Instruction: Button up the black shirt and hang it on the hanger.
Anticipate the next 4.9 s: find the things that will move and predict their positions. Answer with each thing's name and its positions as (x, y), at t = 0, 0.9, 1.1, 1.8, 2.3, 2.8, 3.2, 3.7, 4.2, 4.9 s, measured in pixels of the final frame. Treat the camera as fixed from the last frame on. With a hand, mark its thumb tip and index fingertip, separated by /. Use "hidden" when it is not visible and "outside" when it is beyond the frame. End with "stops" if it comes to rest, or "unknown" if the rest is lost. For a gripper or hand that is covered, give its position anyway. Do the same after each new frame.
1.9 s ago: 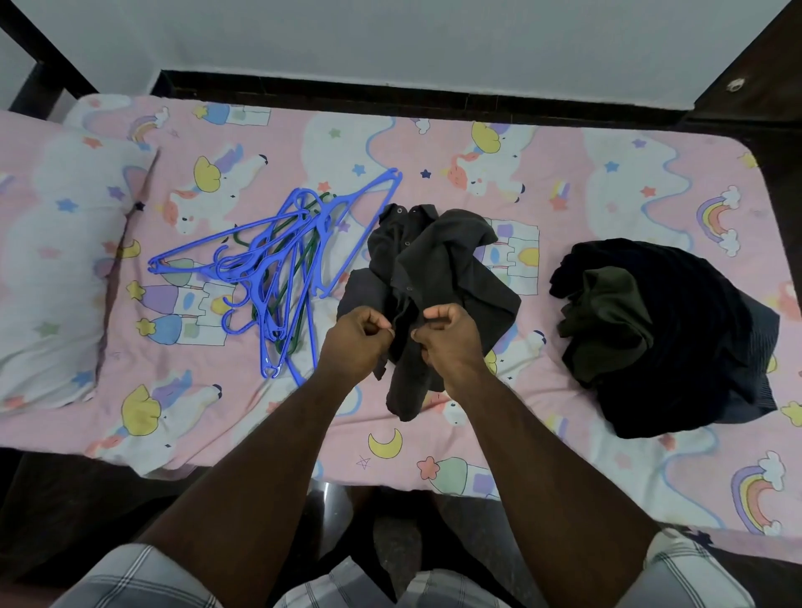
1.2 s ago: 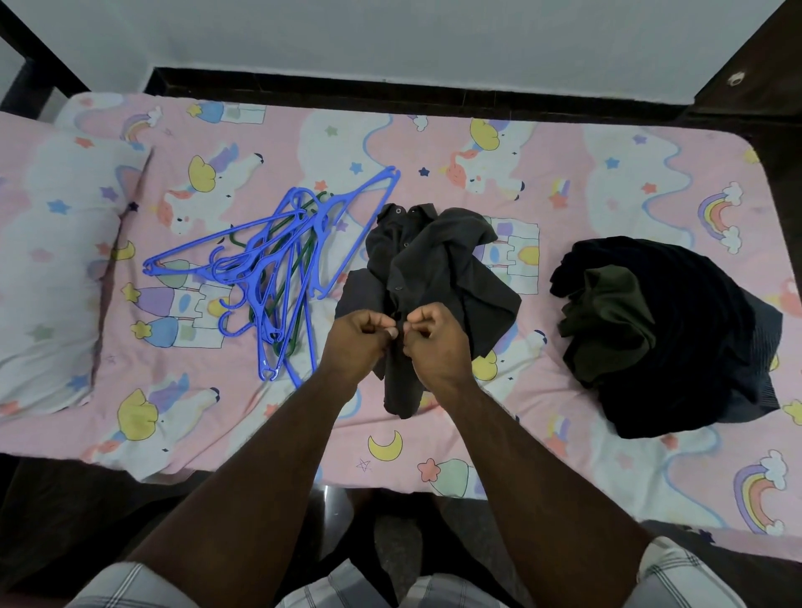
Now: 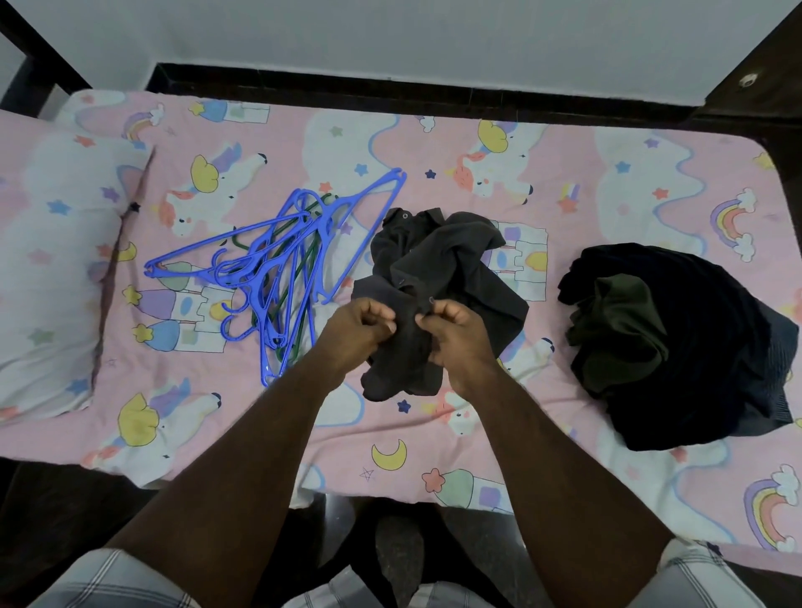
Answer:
black button-up shirt: (434, 286) (434, 290) (438, 296) (434, 312) (423, 330) (422, 327) (425, 322) stops
left hand: (390, 324)/(393, 318) (379, 341)/(381, 340) (385, 349)/(391, 345) (386, 394)/(392, 392) (376, 421)/(384, 416) (386, 407)/(385, 411) (380, 402)/(380, 386) (389, 397)/(383, 382) (388, 390)/(381, 376) (378, 402)/(385, 396)
right hand: (417, 319)/(413, 314) (429, 320)/(432, 328) (427, 337)/(433, 334) (403, 400)/(412, 374) (393, 415)/(404, 398) (388, 415)/(403, 398) (396, 404)/(407, 388) (404, 403)/(407, 390) (405, 398)/(404, 397) (411, 405)/(410, 391)

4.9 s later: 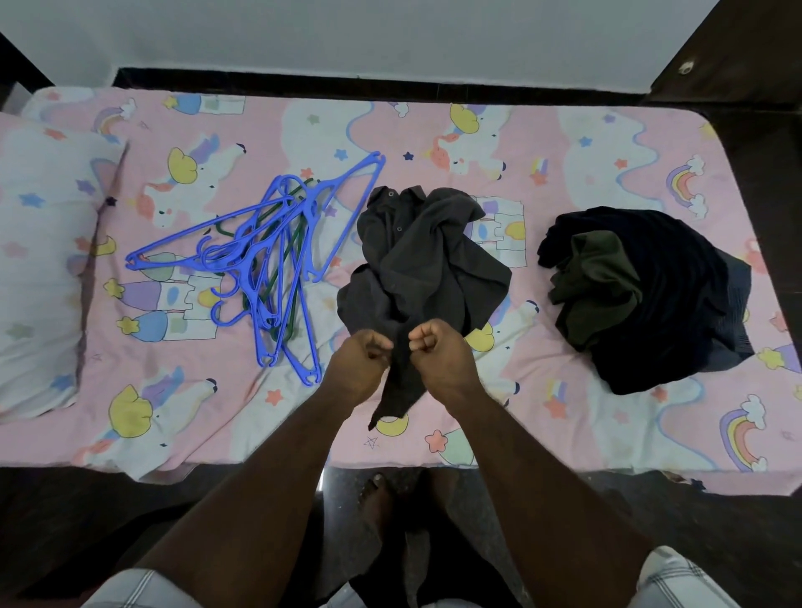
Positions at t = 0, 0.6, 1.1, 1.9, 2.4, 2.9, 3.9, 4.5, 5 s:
black button-up shirt: (419, 276) (419, 285) (416, 283) (421, 253) (440, 236) (498, 196) (621, 96) (593, 130) (593, 122)
left hand: (382, 355)/(388, 348) (371, 238)/(367, 224) (360, 196)/(362, 200) (380, 170)/(365, 172) (373, 135)/(358, 150) outside outside outside outside
right hand: (414, 354)/(411, 340) (439, 226)/(440, 220) (435, 175)/(434, 175) (452, 170)/(449, 165) (515, 84)/(510, 77) outside outside outside outside

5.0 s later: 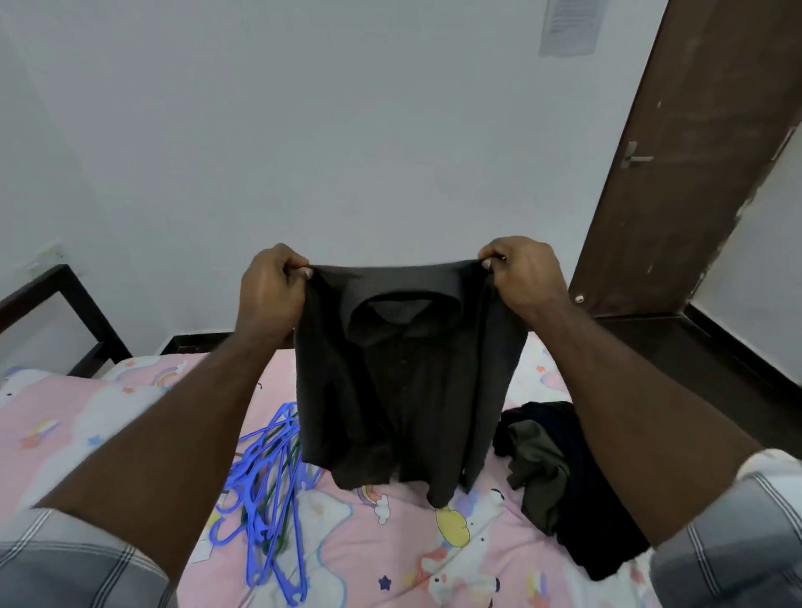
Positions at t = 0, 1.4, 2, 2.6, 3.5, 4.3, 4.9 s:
black button-up shirt: (403, 382) (397, 405) (399, 420) (405, 438) (404, 440) (403, 468) (406, 471)
left hand: (302, 272)/(306, 271) (307, 299)/(310, 301) (336, 332)/(338, 333) (358, 366)/(360, 365) (362, 484)/(341, 476) (348, 504)/(348, 511) (376, 525)/(356, 497)
right hand: (492, 262)/(479, 258) (474, 294)/(465, 292) (461, 332)/(455, 330) (448, 360)/(444, 358) (449, 478)/(460, 468) (463, 503)/(471, 503) (435, 529)/(447, 494)

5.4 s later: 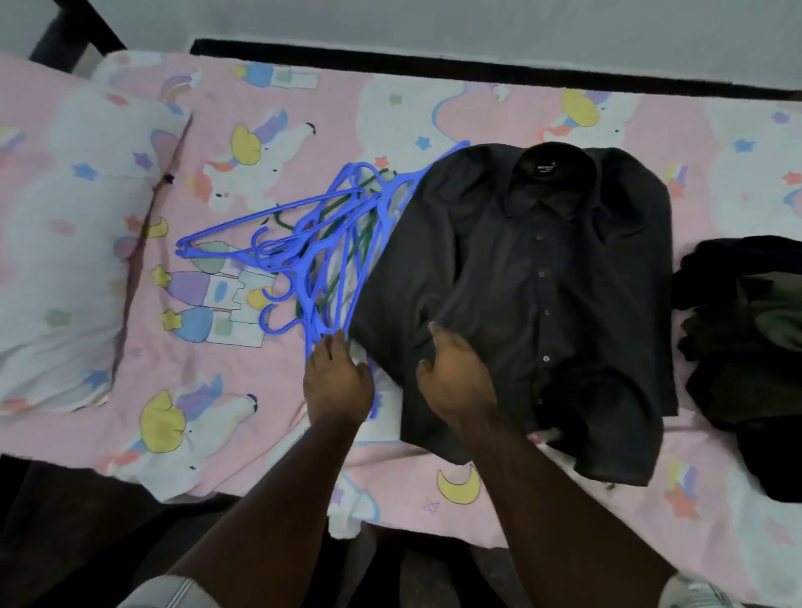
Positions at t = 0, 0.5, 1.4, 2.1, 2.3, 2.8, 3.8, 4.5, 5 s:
blue plastic hanger: (318, 267) (317, 266) (287, 218) (510, 303) (515, 342) (506, 416) (555, 490) (556, 533) (533, 522)
left hand: (361, 370)/(336, 339) (308, 360)/(312, 357) (259, 318)/(273, 318) (493, 390)/(505, 392) (499, 430)/(509, 420) (488, 504)/(499, 494) (471, 504)/(464, 449) (482, 460)/(478, 396) (477, 470)/(478, 415)
right hand: (426, 362)/(435, 325) (348, 353)/(352, 335) (351, 338)/(367, 308) (544, 429)/(549, 415) (565, 465)/(554, 444) (571, 570)/(557, 567) outside outside outside

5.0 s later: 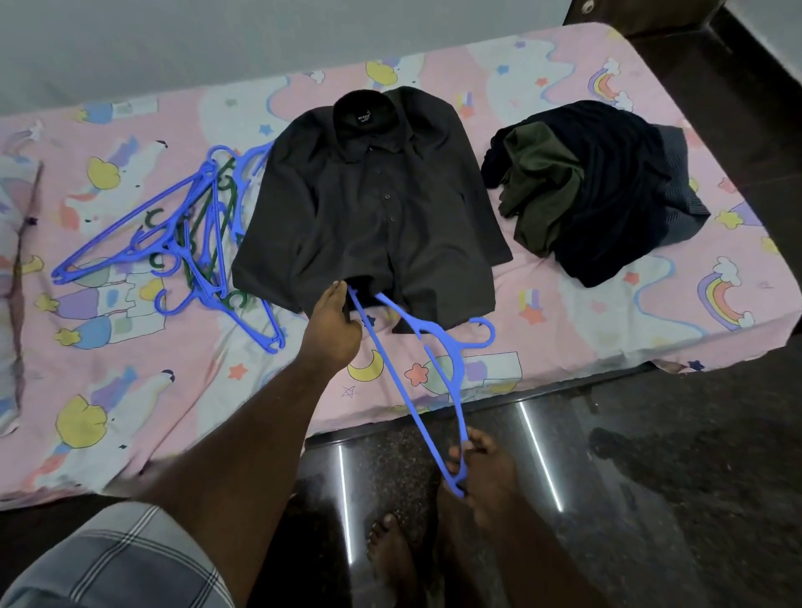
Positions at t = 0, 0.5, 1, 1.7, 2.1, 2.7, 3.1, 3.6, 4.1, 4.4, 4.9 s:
blue plastic hanger: (424, 361) (393, 329) (386, 328) (385, 321) (385, 324) (375, 327) (372, 329) (384, 322) (393, 310) (394, 314) (389, 289)
left hand: (350, 319)/(341, 282) (376, 368)/(360, 355) (385, 385)/(387, 376) (379, 388)/(384, 377) (382, 389)/(386, 376) (369, 396)/(372, 383) (370, 396)/(371, 384) (396, 389)/(395, 379) (420, 366)/(417, 358) (420, 368)/(424, 370) (428, 333)/(423, 324)
right hand: (465, 450)/(458, 437) (425, 390)/(416, 383) (442, 349)/(439, 343) (482, 281)/(484, 268) (488, 267)/(499, 258) (511, 265)/(501, 256) (502, 256)/(499, 248) (486, 241)/(486, 238) (501, 249)/(502, 243) (502, 222)/(505, 217) (506, 253)/(505, 246)

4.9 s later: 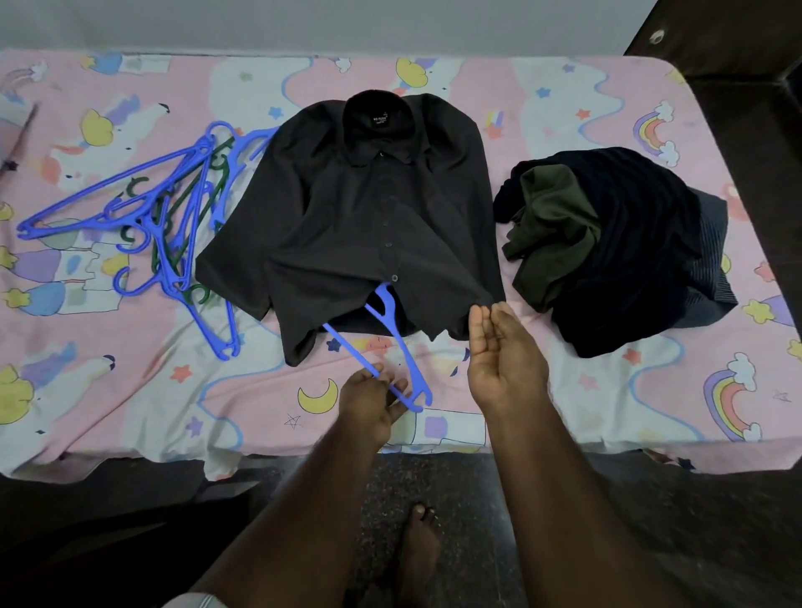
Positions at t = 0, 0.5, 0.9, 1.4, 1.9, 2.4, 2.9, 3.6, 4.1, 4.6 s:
blue plastic hanger: (357, 320) (366, 296) (370, 302) (364, 304) (375, 293) hidden hidden hidden hidden hidden
left hand: (389, 378)/(387, 366) (396, 343)/(397, 333) (358, 315)/(357, 300) (354, 312)/(359, 306) (353, 273)/(349, 262) (393, 303)/(392, 312) (420, 281)/(420, 285) (407, 271)/(404, 274) (413, 251)/(414, 247) (443, 271)/(442, 265)
right hand: (486, 317)/(487, 308) (458, 364)/(458, 355) (430, 301)/(432, 298) (401, 290)/(408, 272) (401, 264)/(404, 255) (447, 271)/(465, 265) (435, 296)/(437, 290) (457, 281)/(467, 285) (463, 264)/(467, 272) (468, 291)/(471, 280)

